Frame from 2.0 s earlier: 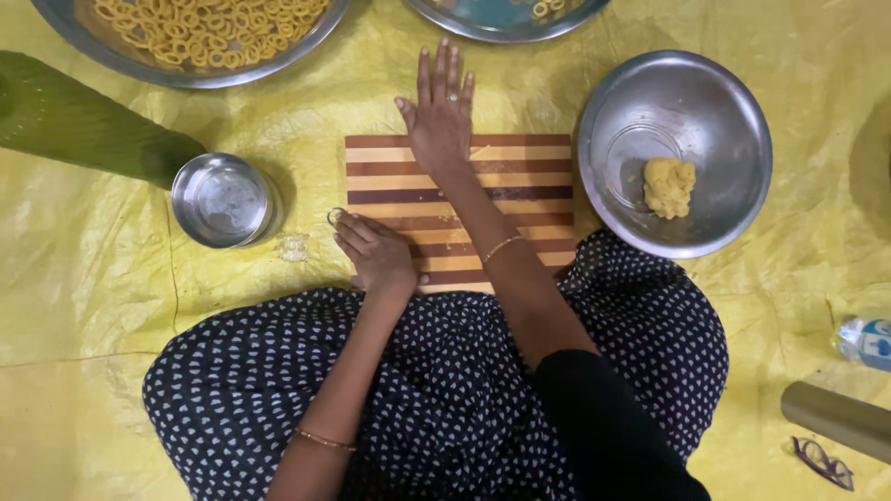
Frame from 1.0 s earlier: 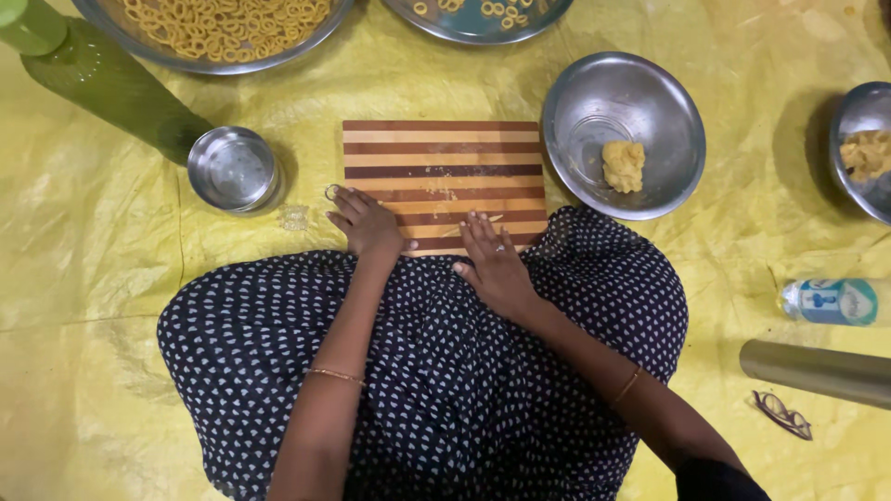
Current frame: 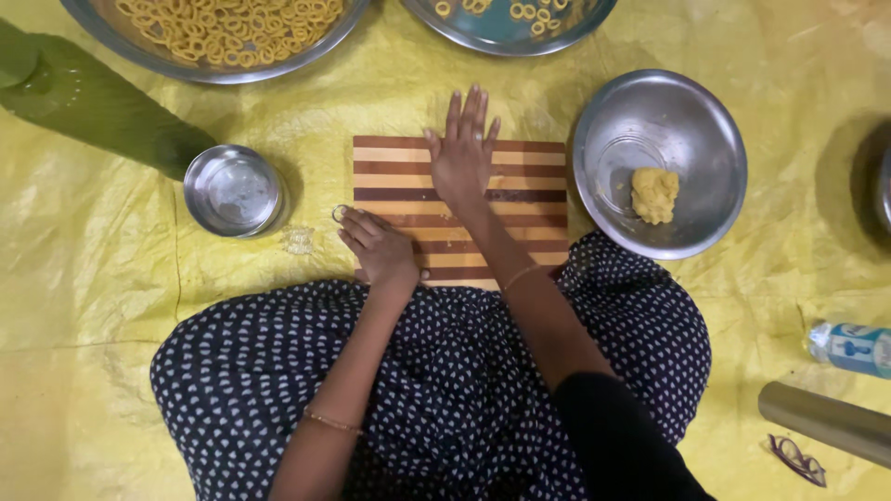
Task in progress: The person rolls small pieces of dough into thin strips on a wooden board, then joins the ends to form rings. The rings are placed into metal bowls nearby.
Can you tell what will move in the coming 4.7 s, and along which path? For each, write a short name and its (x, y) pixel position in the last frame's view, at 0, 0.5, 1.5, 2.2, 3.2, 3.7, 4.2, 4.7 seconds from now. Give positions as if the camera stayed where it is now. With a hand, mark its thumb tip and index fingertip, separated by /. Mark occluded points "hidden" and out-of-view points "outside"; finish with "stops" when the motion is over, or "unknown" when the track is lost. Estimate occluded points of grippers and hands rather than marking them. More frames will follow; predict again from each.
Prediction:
thin yellow dough strip: (477, 229) (464, 224) (465, 217) (457, 244) (472, 221) (480, 209) (497, 243) (486, 240)
left hand: (419, 273)/(360, 212) (424, 262)/(360, 199) (424, 278)/(358, 208) (424, 274)/(359, 205) (436, 254)/(361, 190) outside/(479, 446) unknown
right hand: (428, 127)/(459, 91) (476, 231)/(505, 196) (458, 168)/(478, 124) (441, 222)/(458, 178) (454, 226)/(477, 183) (437, 147)/(460, 110) (427, 234)/(443, 192) (438, 146)/(464, 107)

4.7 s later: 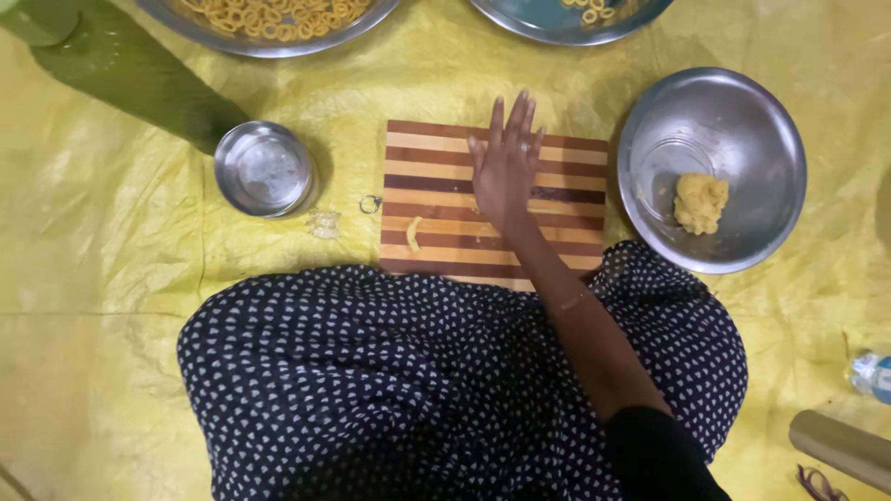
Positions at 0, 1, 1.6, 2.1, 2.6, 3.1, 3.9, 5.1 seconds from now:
thin yellow dough strip: (515, 240) (493, 234) (479, 225) (486, 217) (478, 220) (468, 221) (477, 224) (482, 232)
left hand: outside/(525, 490) (446, 218)/(453, 216) (461, 227)/(474, 223) (465, 235)/(470, 230) (466, 233)/(469, 226) (470, 233)/(467, 222) (469, 235)/(473, 223) (476, 235)/(481, 229)
right hand: (473, 138)/(503, 99) (513, 244)/(514, 227) (497, 227)/(498, 221) (501, 226)/(498, 211) (500, 232)/(498, 222) (485, 237)/(484, 228) (490, 234)/(488, 226) (504, 226)/(505, 218)

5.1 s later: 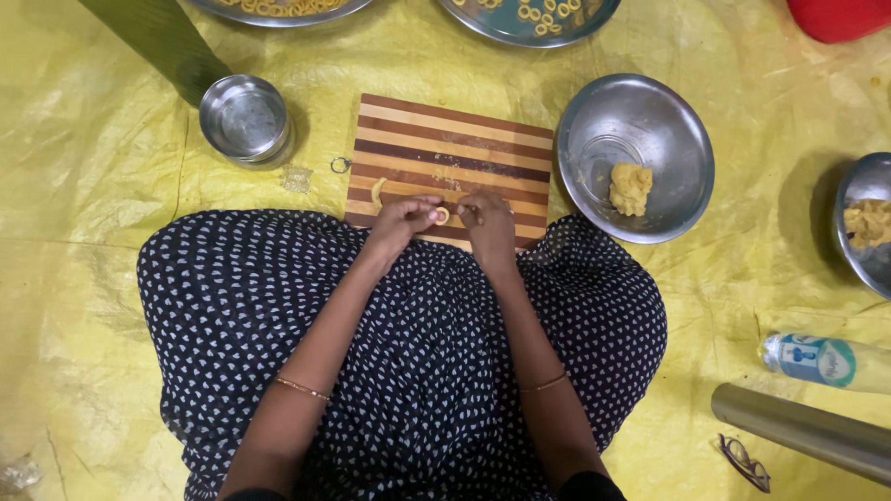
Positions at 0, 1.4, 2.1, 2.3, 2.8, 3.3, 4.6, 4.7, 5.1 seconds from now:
left hand: (436, 218)/(441, 214) (436, 217)/(443, 212) (439, 230)/(443, 225) (438, 225)/(442, 222) (434, 214)/(439, 211) (427, 204)/(437, 209) stops
right hand: (461, 209)/(463, 203) (453, 206)/(446, 199) (441, 231)/(442, 219) (439, 226)/(440, 215) (461, 209)/(465, 186) stops

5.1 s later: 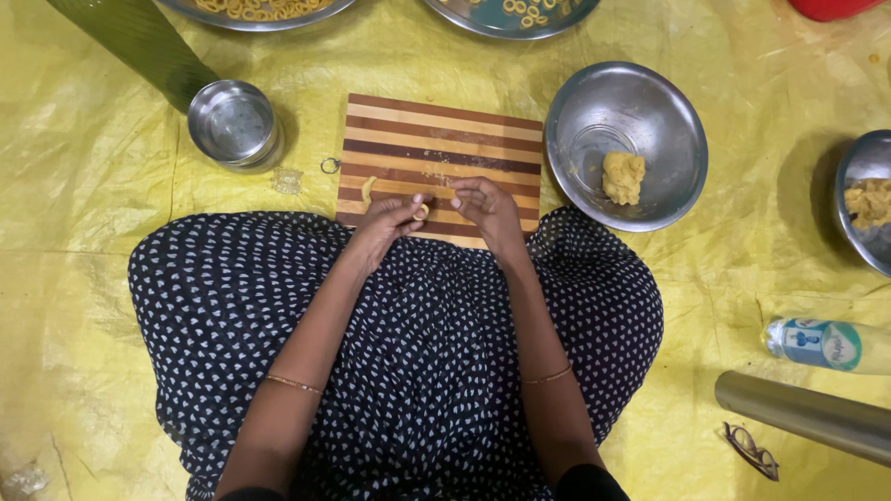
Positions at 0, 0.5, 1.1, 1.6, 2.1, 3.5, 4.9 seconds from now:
right hand: (452, 203)/(452, 187) (452, 203)/(452, 188) (452, 204)/(452, 189) (451, 204)/(451, 188) (452, 204)/(451, 189) (449, 204)/(447, 190) (454, 220)/(428, 205)

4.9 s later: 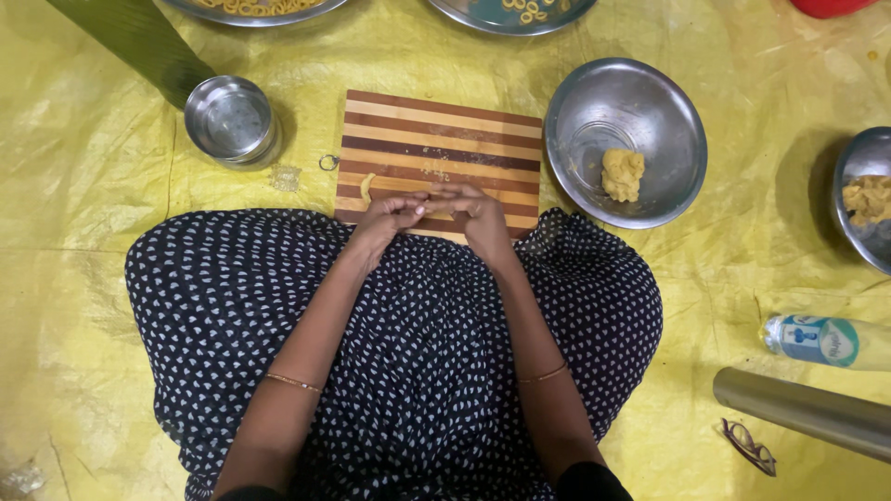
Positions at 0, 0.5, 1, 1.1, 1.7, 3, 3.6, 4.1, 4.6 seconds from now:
thin yellow dough strip: hidden hidden hidden hidden hidden (472, 215) (486, 229) hidden hidden
left hand: (423, 211)/(428, 208) (424, 202)/(430, 201) (420, 193)/(431, 208) (422, 192)/(430, 208) (422, 199)/(429, 193) (374, 195)/(360, 178) (385, 190)/(370, 177) (382, 194)/(374, 182) (385, 189)/(378, 178)
right hand: (453, 217)/(427, 202) (448, 204)/(440, 188) (441, 210)/(435, 191) (440, 210)/(434, 192) (435, 211)/(429, 201) (516, 35)/(519, 35) (428, 223)/(466, 194) (470, 153)/(502, 124) (448, 170)/(477, 137)

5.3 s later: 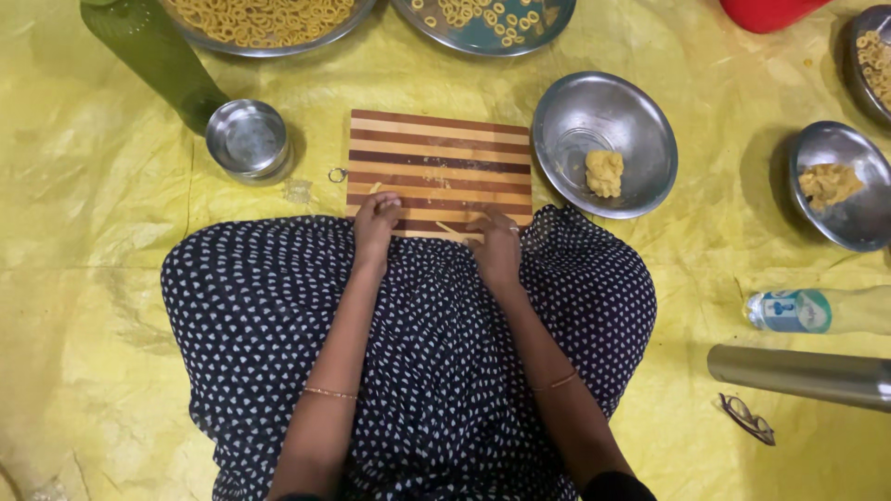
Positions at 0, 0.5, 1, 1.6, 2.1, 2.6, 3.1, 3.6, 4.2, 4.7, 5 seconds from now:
thin yellow dough strip: (451, 231) (451, 236) (456, 223) (442, 228) (446, 228) (436, 224) (432, 225) (430, 225) (429, 232) stops
left hand: (401, 203)/(398, 194) (435, 215)/(445, 214) (442, 232)/(445, 229) (439, 236)/(440, 226) (442, 238)/(444, 226) (437, 219)/(439, 221) (432, 223)/(435, 221) (427, 209)/(435, 220) (434, 225)/(439, 233) (436, 229)/(440, 235) (437, 237)/(442, 236)
right hand: (466, 241)/(471, 225) (460, 240)/(461, 232) (467, 232)/(467, 220) (440, 240)/(443, 233) (449, 237)/(450, 232) (473, 229)/(465, 218) (466, 234)/(457, 220) stops

